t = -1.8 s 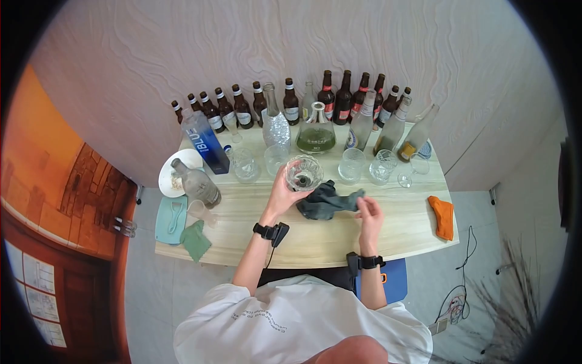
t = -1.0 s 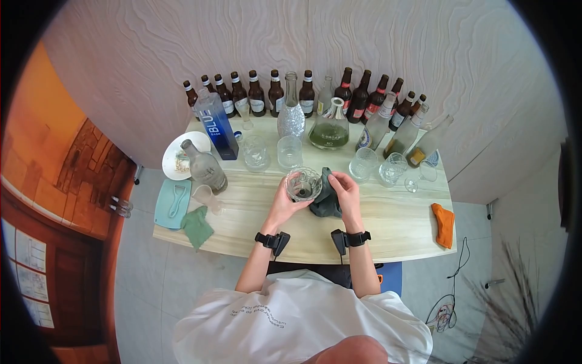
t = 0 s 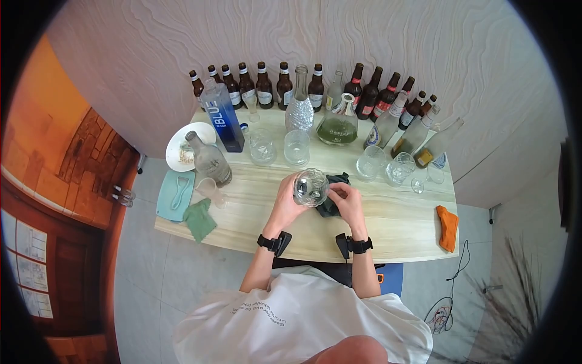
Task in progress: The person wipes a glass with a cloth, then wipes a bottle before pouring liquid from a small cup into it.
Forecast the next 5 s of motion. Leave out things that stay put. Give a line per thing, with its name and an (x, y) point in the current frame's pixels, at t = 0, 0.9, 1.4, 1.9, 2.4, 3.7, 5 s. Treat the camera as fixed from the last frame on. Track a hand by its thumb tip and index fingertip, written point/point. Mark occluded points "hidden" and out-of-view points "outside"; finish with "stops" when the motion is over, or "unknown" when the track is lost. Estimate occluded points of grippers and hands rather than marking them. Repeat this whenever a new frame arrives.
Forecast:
clear ribbed glass with dark foot: (311, 188) (312, 192) (298, 186) (305, 182) (306, 182) (317, 175) (305, 176)
left hand: (314, 201)/(304, 172) (321, 211)/(310, 176) (307, 204)/(294, 171) (307, 205)/(291, 159) (315, 198)/(277, 157) (307, 169)/(317, 167) (294, 171)/(310, 164)
right hand: (328, 191)/(329, 187) (331, 185)/(328, 181) (341, 185)/(340, 180) (334, 173)/(333, 168) (333, 178)/(332, 174) (321, 191)/(326, 187) (322, 183)/(326, 180)

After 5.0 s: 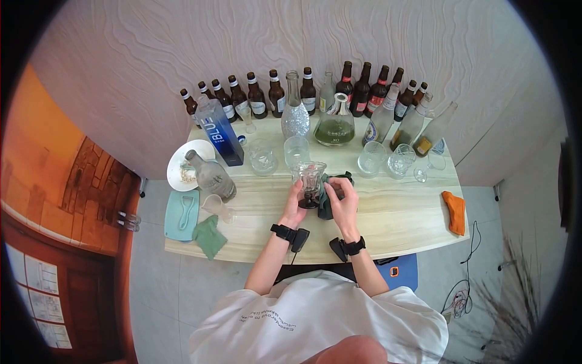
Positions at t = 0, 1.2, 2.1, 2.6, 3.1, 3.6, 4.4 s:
right hand: (327, 186)/(330, 182) (322, 186)/(326, 183) (326, 184)/(329, 179) (326, 183)/(329, 180) (330, 173)/(334, 170) (325, 181)/(329, 178) (322, 186)/(326, 183)

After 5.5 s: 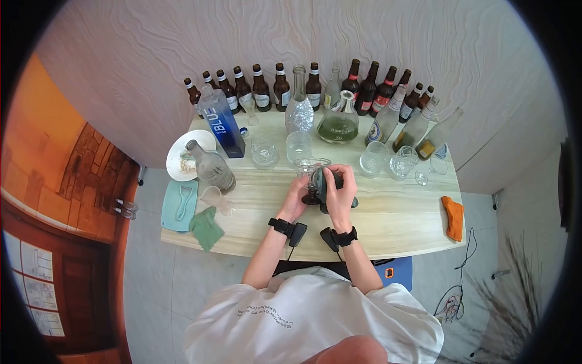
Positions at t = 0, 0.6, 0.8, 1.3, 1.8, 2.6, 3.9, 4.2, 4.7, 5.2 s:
left hand: (305, 173)/(319, 169) (300, 175)/(316, 177) (301, 173)/(318, 170) (298, 174)/(315, 172) (291, 168)/(316, 164) (312, 185)/(314, 162) (303, 185)/(310, 158) (297, 186)/(310, 161) (300, 185)/(309, 160) (302, 181)/(308, 158)
right hand: (325, 171)/(331, 169) (318, 180)/(323, 177) (322, 173)/(329, 170) (319, 183)/(325, 180) (320, 184)/(325, 182) (329, 171)/(333, 170) (320, 195)/(328, 193) (324, 189)/(331, 187) (319, 190)/(327, 188) (319, 193)/(326, 192)

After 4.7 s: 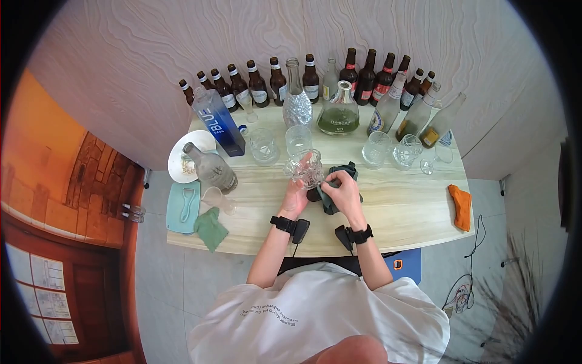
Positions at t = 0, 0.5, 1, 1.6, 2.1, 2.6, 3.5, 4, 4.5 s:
left hand: (300, 181)/(309, 154) (302, 177)/(308, 152) (296, 177)/(310, 160) (295, 177)/(313, 161) (283, 167)/(312, 162) (295, 172)/(316, 165) (305, 175)/(321, 168) (301, 169)/(319, 166) (298, 168)/(318, 167)
right hand: (322, 185)/(329, 182) (321, 188)/(328, 186) (318, 193)/(326, 190) (320, 194)/(326, 191) (312, 192)/(319, 189) (315, 191)/(322, 187) stops

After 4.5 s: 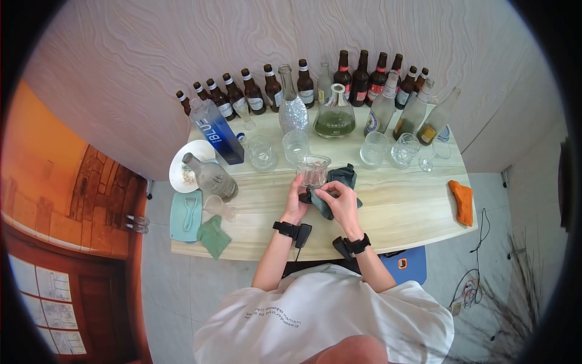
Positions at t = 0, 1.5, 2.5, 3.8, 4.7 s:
clear ribbed glass with dark foot: (313, 173) (324, 184) (321, 173) (311, 172) (307, 173)
left hand: (296, 173)/(317, 170) (311, 190)/(329, 178) (327, 194)/(320, 165) (301, 178)/(310, 164) (296, 173)/(310, 167)
right hand: (317, 192)/(323, 190) (337, 166)/(342, 164) (333, 181)/(339, 176) (355, 152)/(358, 155) (320, 189)/(322, 181)

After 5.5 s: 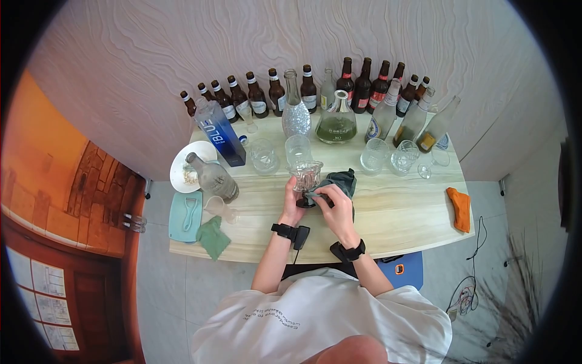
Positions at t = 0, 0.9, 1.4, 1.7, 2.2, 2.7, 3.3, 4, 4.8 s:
left hand: (289, 175)/(310, 171) (300, 175)/(310, 168) (300, 179)/(303, 164) (296, 178)/(308, 168) (294, 180)/(304, 168) (291, 179)/(305, 169) (299, 180)/(305, 166) (284, 177)/(307, 167) (284, 180)/(309, 171)
right hand: (316, 197)/(319, 191) (322, 187)/(327, 183) (344, 179)/(346, 176) (317, 195)/(320, 190) (315, 202)/(318, 197) (314, 208)/(318, 199) (314, 205)/(317, 197) (319, 202)/(318, 192) (312, 210)/(312, 200)

